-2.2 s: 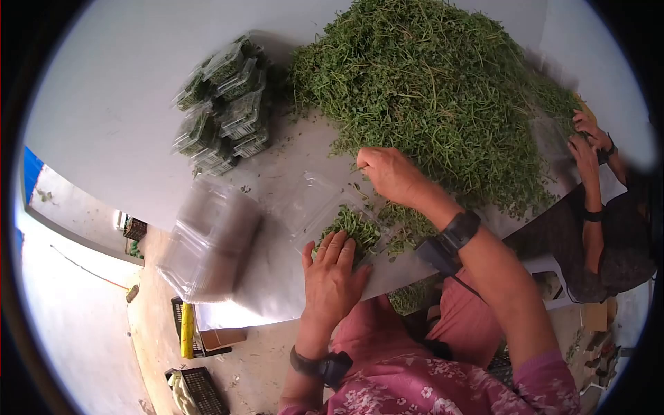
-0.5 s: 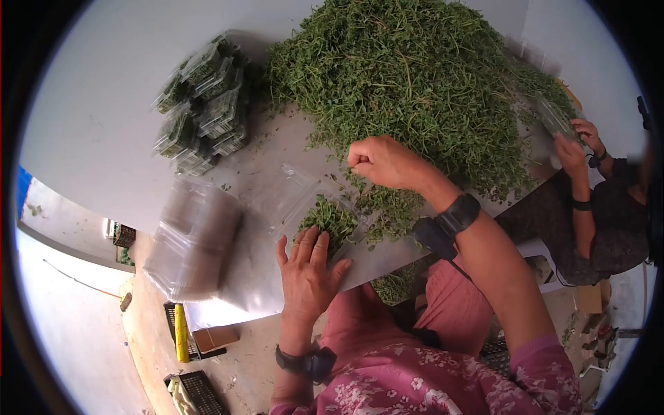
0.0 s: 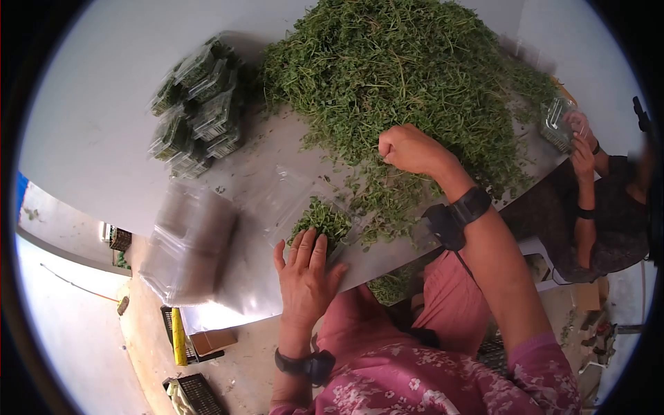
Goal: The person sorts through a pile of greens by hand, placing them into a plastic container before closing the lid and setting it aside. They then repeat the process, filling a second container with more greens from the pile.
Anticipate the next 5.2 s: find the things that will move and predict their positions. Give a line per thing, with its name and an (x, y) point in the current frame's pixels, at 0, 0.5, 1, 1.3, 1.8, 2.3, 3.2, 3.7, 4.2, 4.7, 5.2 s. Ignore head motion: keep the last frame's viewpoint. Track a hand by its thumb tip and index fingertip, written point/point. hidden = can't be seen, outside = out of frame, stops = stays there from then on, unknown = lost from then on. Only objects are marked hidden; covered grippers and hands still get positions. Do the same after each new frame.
small bunch of green sprigs: (381, 158) (376, 176) (384, 183) (384, 181) (337, 189) (378, 155) (378, 166) (357, 170) (324, 191) (396, 145) (405, 171)
left hand: (342, 266)/(321, 235) (337, 264)/(322, 237) (335, 262)/(322, 237) (335, 262)/(322, 237) (339, 264)/(317, 233) (350, 262)/(316, 226) (338, 266)/(326, 236) (343, 271)/(317, 241) (320, 266)/(293, 242) (349, 269)/(319, 240) (338, 267)/(321, 240)
right hand: (390, 158)/(388, 154) (398, 178)/(392, 175) (401, 180)/(402, 180) (396, 181)/(398, 180) (348, 182)/(350, 181) (387, 152)/(386, 151) (389, 167)/(389, 162) (364, 166)/(363, 162) (327, 184)/(327, 181) (401, 142)/(402, 140) (421, 173)/(419, 169)

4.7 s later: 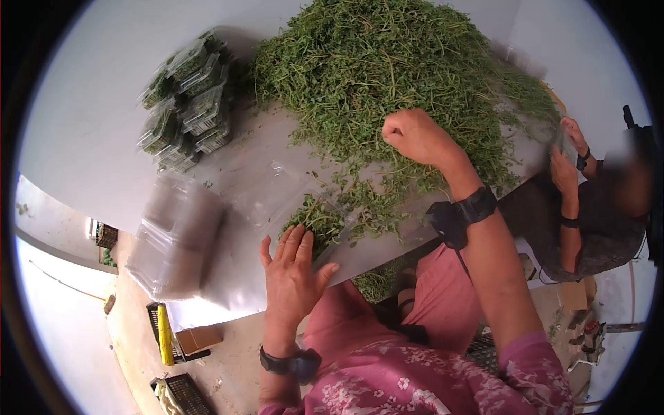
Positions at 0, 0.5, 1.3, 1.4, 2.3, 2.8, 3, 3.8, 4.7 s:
small bunch of green sprigs: (385, 142) (393, 168) (375, 161) (364, 164) (296, 185) (301, 188) (327, 160) (400, 169) (388, 141)
left hand: (337, 263)/(307, 234) (325, 261)/(309, 234) (325, 261)/(308, 234) (326, 262)/(308, 234) (299, 251)/(299, 250) (277, 258)/(276, 254) (282, 245)/(278, 239) (292, 242)/(289, 227) (315, 262)/(286, 239)
right hand: (390, 139)/(391, 138) (408, 170)/(407, 166) (383, 157)/(378, 156) (372, 159)/(366, 158) (298, 180)/(297, 179) (304, 186)/(302, 180) (333, 156)/(333, 155) (420, 169)/(409, 166) (404, 150)/(392, 138)

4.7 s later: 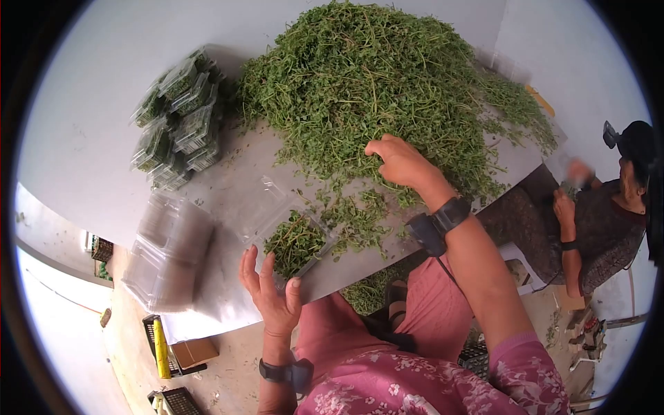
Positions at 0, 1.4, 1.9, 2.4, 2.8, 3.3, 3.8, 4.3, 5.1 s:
small bunch of green sprigs: (369, 157) (280, 228) (303, 206) (302, 218) (303, 210) (294, 213) (290, 222) (288, 227) (306, 181)
left hand: (299, 276)/(271, 254) (299, 276)/(264, 251) (306, 276)/(275, 251) (310, 274)/(283, 252) (299, 275)/(281, 258) (288, 270)/(286, 262) (283, 256)/(276, 244) (286, 253)/(284, 251) (289, 259)/(282, 242)
right hand: (385, 165)/(373, 154) (285, 228)/(281, 218) (311, 201)/(310, 197) (312, 217)/(315, 215) (314, 208)/(316, 206) (300, 208)/(301, 206) (296, 218)/(297, 213) (295, 223)/(299, 222) (312, 175)/(313, 172)

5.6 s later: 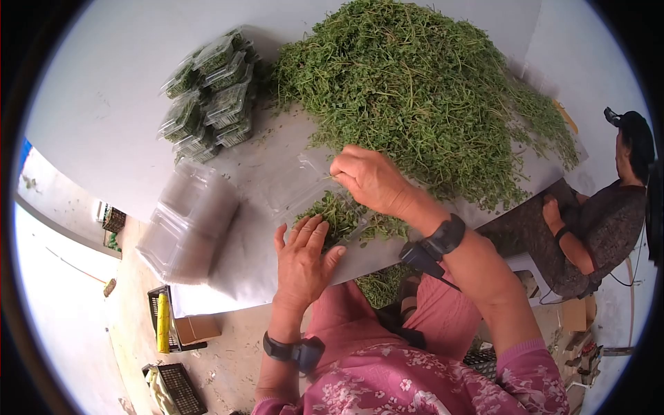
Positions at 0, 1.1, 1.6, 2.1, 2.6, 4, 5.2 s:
small bunch of green sprigs: (331, 178) (328, 187) (352, 174) (420, 140) (413, 146) (370, 163) (320, 221)
left hand: (341, 248)/(323, 223) (341, 238)/(321, 212) (338, 238)/(321, 216) (329, 245)/(309, 224) (331, 250)/(317, 230) (324, 253)/(312, 237) (323, 246)/(311, 230)
right hand: (338, 176)/(339, 172) (335, 183)/(331, 179) (359, 170)/(359, 172) (421, 139)/(427, 140) (417, 154)/(415, 148) (376, 163)/(377, 158) (333, 223)/(331, 220)

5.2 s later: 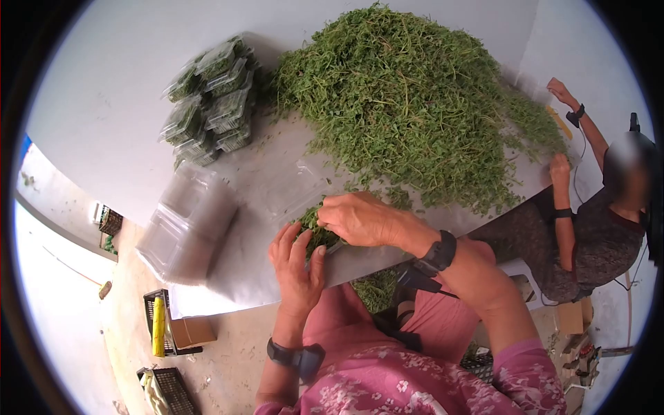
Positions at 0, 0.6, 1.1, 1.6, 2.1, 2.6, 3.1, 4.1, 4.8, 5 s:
small bunch of green sprigs: (317, 224) (310, 223) (337, 194) (361, 174) (424, 148) (415, 164) (402, 163) (392, 171) (353, 185) (328, 203)
left hand: (320, 247)/(308, 232) (307, 237)/(304, 233) (299, 236)/(291, 225) (333, 250)/(315, 226) (330, 252)/(320, 226) (331, 254)/(320, 227) (331, 252)/(319, 227) (337, 254)/(319, 228) (331, 253)/(311, 231) (332, 252)/(309, 228)
right hand: (330, 226)/(328, 223) (327, 223)/(326, 222) (344, 189)/(346, 189) (367, 172)/(366, 170) (429, 147)/(431, 149) (423, 171)/(421, 171) (407, 164)/(406, 163) (394, 168)/(397, 170) (361, 183)/(357, 178) (335, 202)/(331, 196)

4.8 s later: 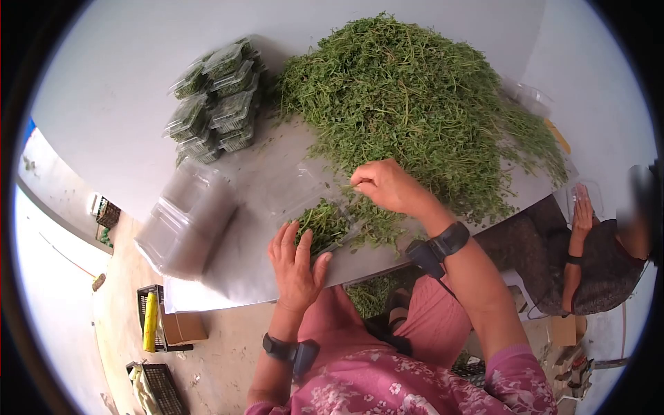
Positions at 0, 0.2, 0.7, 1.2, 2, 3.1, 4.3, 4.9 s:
small bunch of green sprigs: (351, 189) (325, 205) (336, 205) (322, 216) (312, 220) (320, 223) stops
left hand: (326, 254)/(308, 231) (327, 253)/(307, 229) (329, 254)/(308, 233) (330, 255)/(311, 237) (329, 256)/(312, 239) (321, 258)/(296, 235) (311, 248)/(294, 233) (312, 293)/(291, 266)
right hand: (358, 187)/(355, 183) (333, 205)/(329, 199) (343, 200)/(341, 196) (340, 213)/(331, 214) (328, 217)/(324, 219) (390, 281)/(386, 276) (386, 262)/(384, 258) (391, 235)/(390, 232)

